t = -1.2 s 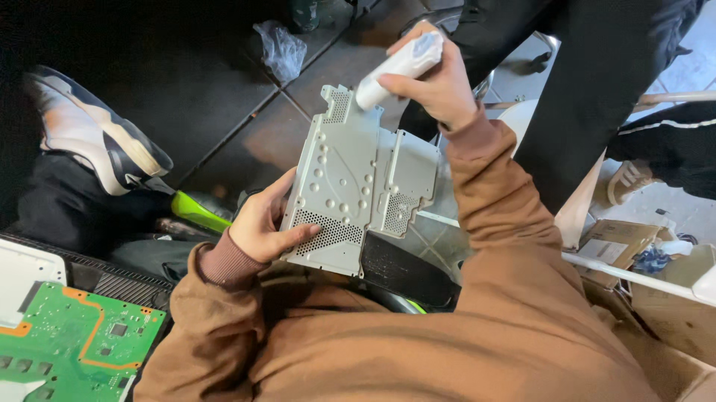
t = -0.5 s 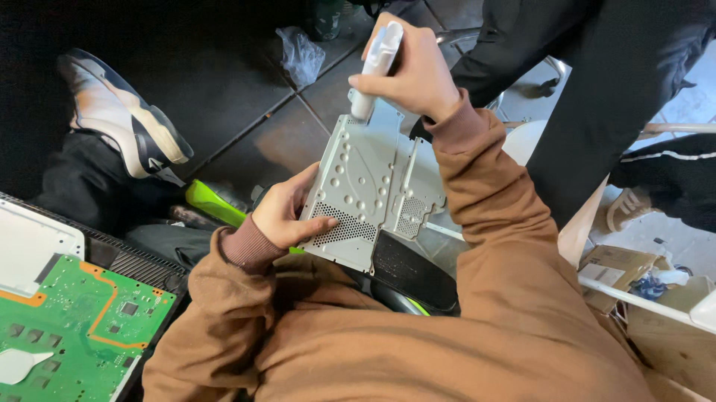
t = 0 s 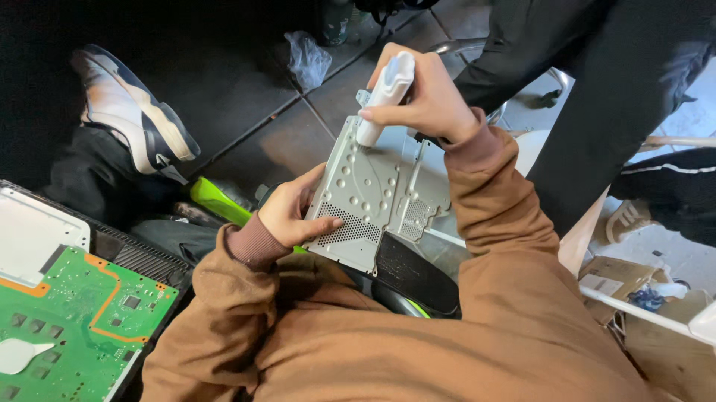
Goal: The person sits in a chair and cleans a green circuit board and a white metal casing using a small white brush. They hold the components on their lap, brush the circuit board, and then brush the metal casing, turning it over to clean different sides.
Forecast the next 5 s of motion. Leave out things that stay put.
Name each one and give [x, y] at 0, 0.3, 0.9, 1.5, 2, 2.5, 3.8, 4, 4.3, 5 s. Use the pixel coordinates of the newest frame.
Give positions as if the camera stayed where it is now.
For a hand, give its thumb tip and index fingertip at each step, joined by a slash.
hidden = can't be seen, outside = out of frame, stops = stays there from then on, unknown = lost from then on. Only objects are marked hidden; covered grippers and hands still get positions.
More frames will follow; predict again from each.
small white cleaning brush: [386, 96] [400, 79] [404, 74] [448, 101] [436, 191] [436, 223] [422, 257] [419, 234] [389, 234] [475, 210]
right hand: [358, 102]/[378, 80] [377, 80]/[396, 64] [381, 72]/[401, 57] [429, 108]/[445, 91] [415, 207]/[420, 175] [420, 243]/[423, 216] [402, 264]/[415, 236] [401, 251]/[409, 220] [374, 256]/[382, 219] [460, 229]/[453, 207]

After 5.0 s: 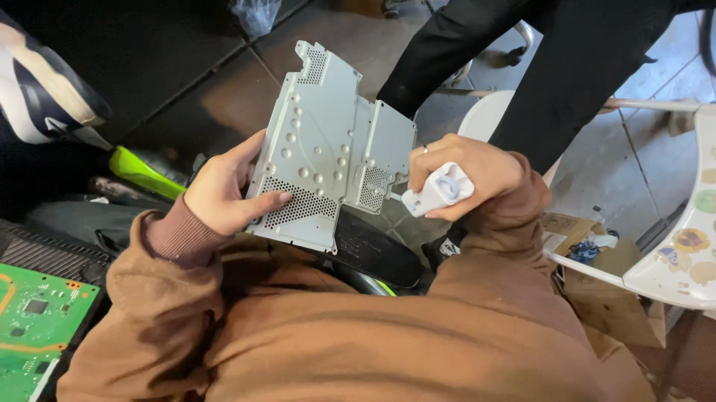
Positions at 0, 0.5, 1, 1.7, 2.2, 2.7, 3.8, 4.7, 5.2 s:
small white cleaning brush: [437, 190] [458, 175] [431, 162] [411, 192] [415, 193] [431, 148] [394, 132] [383, 166] [379, 211]
right hand: [421, 210]/[414, 186] [438, 204]/[434, 174] [410, 180]/[423, 152] [387, 206]/[404, 184] [394, 201]/[411, 178] [408, 164]/[428, 147] [379, 146]/[388, 119] [362, 185]/[370, 151] [362, 234]/[367, 198]

